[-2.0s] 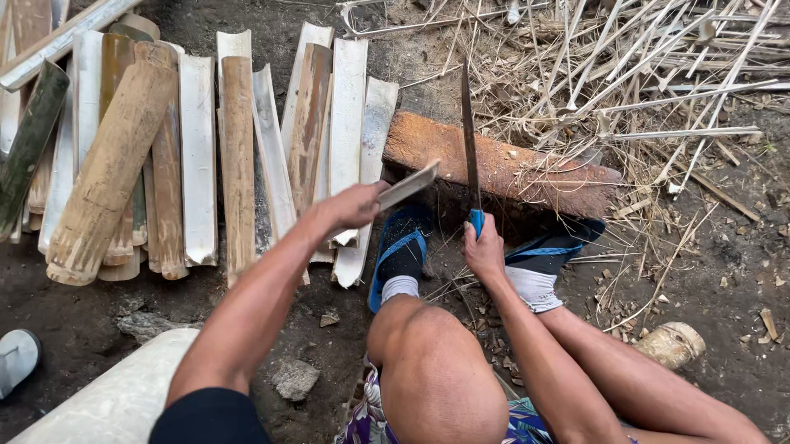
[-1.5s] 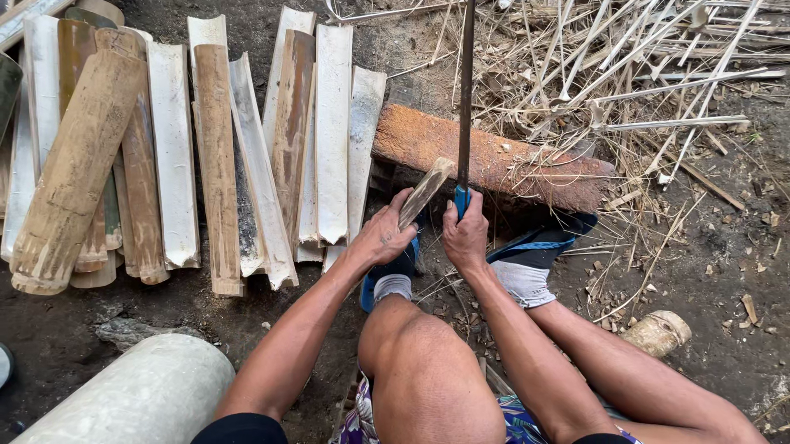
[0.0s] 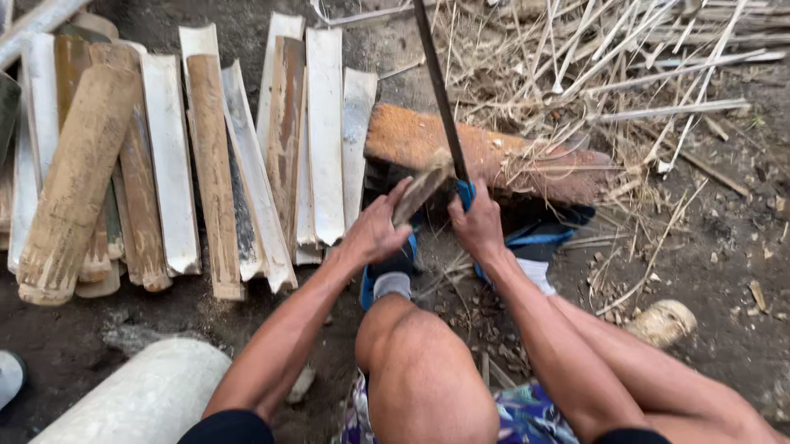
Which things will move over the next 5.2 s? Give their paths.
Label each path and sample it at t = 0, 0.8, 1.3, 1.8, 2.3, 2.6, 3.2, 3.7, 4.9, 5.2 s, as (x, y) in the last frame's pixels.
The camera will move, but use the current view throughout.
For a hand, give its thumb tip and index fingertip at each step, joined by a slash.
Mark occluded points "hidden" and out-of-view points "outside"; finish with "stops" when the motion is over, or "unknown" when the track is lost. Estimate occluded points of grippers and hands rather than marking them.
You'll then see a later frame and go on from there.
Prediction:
machete with blue handle: (444, 109) (447, 132) (441, 123) (430, 116) (427, 122) (436, 109) (431, 97) (434, 100) (433, 91) (406, 92)
green split bamboo piece: (407, 206) (403, 197) (339, 215) (317, 172) (317, 178) (318, 179) (322, 180) (325, 189) (370, 196) (369, 201)
left hand: (401, 234)/(402, 184) (398, 227)/(401, 176) (401, 218)/(398, 164) (369, 165)/(407, 146) (369, 162)/(408, 148) (367, 165)/(408, 149) (368, 166)/(408, 150) (369, 170)/(405, 149) (368, 212)/(376, 176) (367, 214)/(373, 178)
right hand: (454, 197)/(465, 190) (462, 203)/(476, 198) (460, 201)/(470, 193) (465, 187)/(477, 176) (464, 185)/(477, 183) (467, 184)/(480, 182) (468, 185)/(479, 183) (465, 185)/(476, 187) (432, 178)/(444, 166) (424, 172)/(434, 169)

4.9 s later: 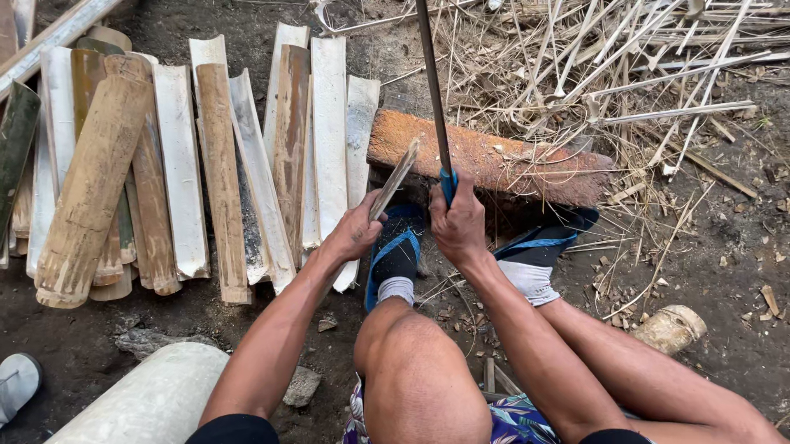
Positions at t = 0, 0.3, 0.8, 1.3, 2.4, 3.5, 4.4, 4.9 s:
machete with blue handle: (437, 105) (411, 106) (420, 132) (451, 153) (444, 131) (451, 134) (435, 131) (453, 126)
green split bamboo piece: (377, 207) (375, 213) (377, 200) (358, 217) (329, 101) (359, 211) (389, 232) (325, 160)
left hand: (374, 223)/(382, 188) (374, 226)/(379, 189) (378, 224)/(373, 180) (373, 239)/(343, 194) (392, 142)/(377, 96) (418, 190)/(384, 151) (429, 205)/(406, 177) (360, 157)/(339, 147)
right hand: (438, 190)/(449, 178) (429, 183)/(439, 180) (438, 204)/(447, 199) (462, 224)/(472, 221) (465, 198)/(475, 196) (461, 201)/(473, 197) (450, 194)/(465, 193) (475, 210)/(486, 200)

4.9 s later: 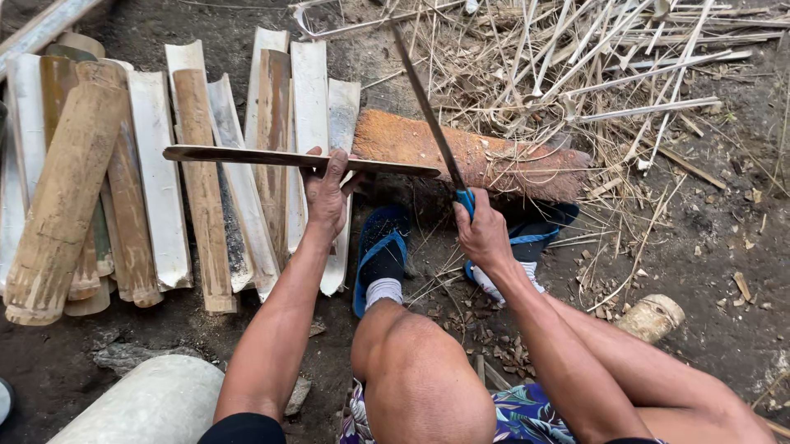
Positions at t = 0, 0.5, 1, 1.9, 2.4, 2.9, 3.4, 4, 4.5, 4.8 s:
machete with blue handle: (433, 123) (423, 127) (435, 119) (432, 138) (465, 102) (458, 109) (441, 112) (447, 105) (434, 102) (429, 142)
green split bamboo piece: (306, 160) (305, 153) (312, 154) (342, 206) (362, 209) (395, 224) (394, 223) (396, 219) (390, 216) (350, 233)
left hand: (341, 157)/(320, 146) (343, 154)/(324, 144) (346, 151)/(328, 142) (353, 192)/(364, 194) (376, 223)/(375, 170) (396, 243)/(392, 203) (388, 247)/(389, 202) (388, 243)/(388, 197) (384, 244)/(386, 194) (372, 246)/(373, 193)
right hand: (458, 205)/(468, 195) (459, 200)/(468, 199) (462, 190)/(469, 194) (442, 206)/(453, 205) (453, 198)/(465, 192) (446, 194)/(459, 186) (443, 195)/(454, 192) (455, 187)/(464, 183) (458, 190)/(468, 185) (446, 212)/(457, 211)

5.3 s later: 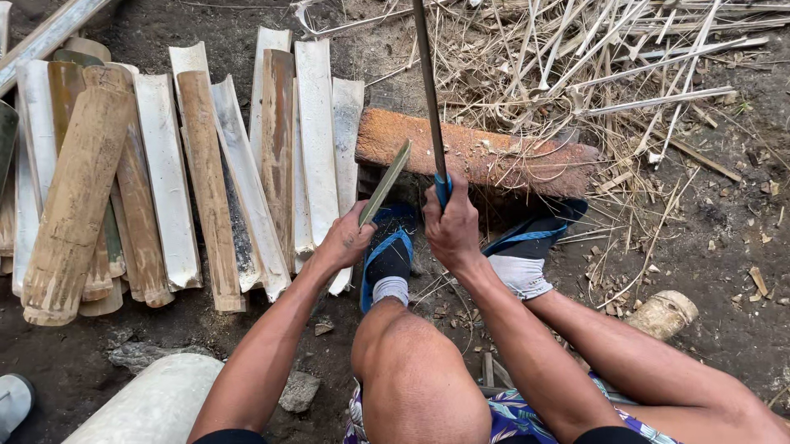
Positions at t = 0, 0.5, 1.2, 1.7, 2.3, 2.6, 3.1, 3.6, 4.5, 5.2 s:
machete with blue handle: (432, 109) (426, 95) (413, 130) (383, 144) (243, 170) (213, 197) (224, 199) (242, 178) (732, 245) outside
green split bamboo piece: (368, 212) (370, 210) (352, 228) (325, 241) (38, 197) outside stops
tan split bamboo piece with white inside: (169, 181) (169, 181) (169, 181) (169, 181) (169, 181) (169, 181) (172, 172) (176, 152) (511, 163) (581, 185)
left hand: (372, 225)/(369, 200) (368, 227)/(367, 203) (366, 244)/(353, 194) (351, 252)/(320, 203) (136, 208)/(63, 178) (189, 237)/(150, 222) (194, 248)/(160, 231) (168, 247)/(201, 242) (572, 269)/(612, 177) (626, 302)/(740, 247)
right hand: (432, 194)/(441, 182) (424, 183)/(436, 171) (428, 201)/(439, 194) (426, 225)/(435, 211) (322, 230)/(327, 208) (293, 242)/(299, 222) (297, 244)/(305, 223) (325, 244)/(332, 225) (664, 387)/(697, 328) (737, 417)/(753, 398)

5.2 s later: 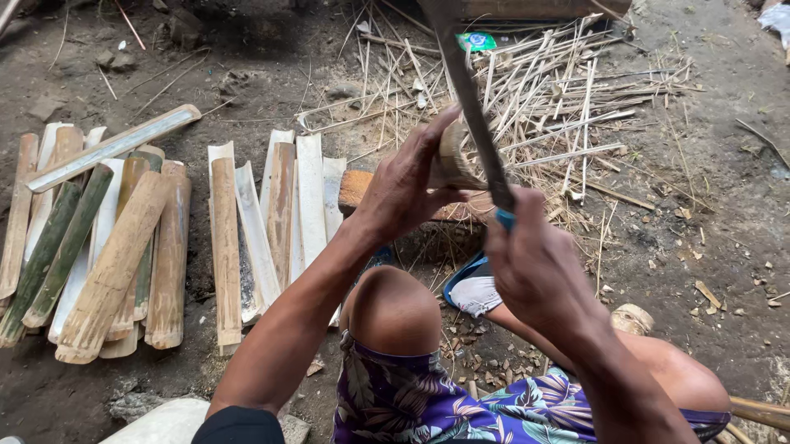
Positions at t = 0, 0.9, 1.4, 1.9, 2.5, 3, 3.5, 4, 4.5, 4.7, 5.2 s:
machete with blue handle: (474, 111) (477, 82) (418, 145) (400, 159) (430, 94) (430, 173) (438, 119) (431, 175) (498, 197) (522, 187) (397, 139)
tan split bamboo piece with white inside: (452, 160) (444, 151) (427, 157) (404, 158) (404, 107) (394, 99) (391, 111) (395, 111) (345, 117) (349, 127) (379, 151)
left hand: (464, 202)/(447, 116) (436, 158)/(386, 72) (377, 57)/(366, 83) (358, 105)/(373, 74) (415, 72)/(405, 27) (402, 65)/(376, 10) (381, 69)/(349, 9) (383, 60)/(373, 17) (289, 73)/(283, 44) (302, 81)/(276, 48) (344, 126)/(361, 114)
right hand: (494, 218)/(503, 208) (499, 172)/(510, 173) (460, 204)/(470, 198) (426, 211)/(438, 206) (431, 191)/(440, 186) (431, 205)/(437, 204) (433, 199)/(440, 199) (432, 203)/(440, 197) (499, 235)/(510, 236) (513, 226)/(524, 220) (429, 238)/(437, 219)

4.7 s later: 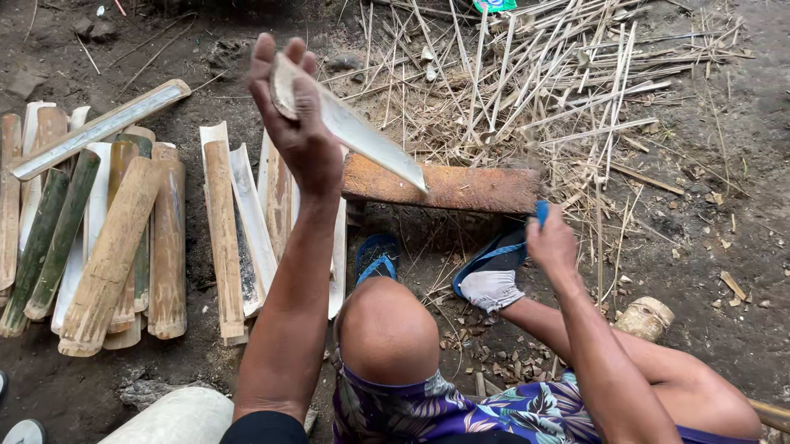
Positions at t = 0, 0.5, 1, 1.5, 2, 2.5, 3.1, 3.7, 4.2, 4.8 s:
machete with blue handle: (541, 179) (408, 137) (420, 131) (409, 128) (439, 178) (431, 173) (436, 158) (417, 129) (440, 170) (420, 145)
tan split bamboo piece with white inside: (354, 130) (387, 162) (389, 157) (380, 148) (369, 150) (365, 147) (394, 143) (388, 138) (384, 140) (368, 138)
left hand: (301, 77)/(270, 39) (348, 133)/(367, 118) (334, 116)/(360, 104) (305, 105)/(330, 86) (289, 108)/(310, 86) (284, 114)/(293, 87) (382, 121)/(336, 104) (389, 107)/(338, 112) (373, 107)/(324, 108) (348, 93)/(308, 104)
right hand: (530, 220)/(541, 214) (442, 245)/(451, 225) (452, 233)/(461, 224) (443, 227)/(453, 214) (442, 224)/(453, 216) (426, 219)/(437, 211) (450, 231)/(459, 230) (429, 212)/(441, 206) (450, 227)/(463, 222) (441, 223)/(451, 218)

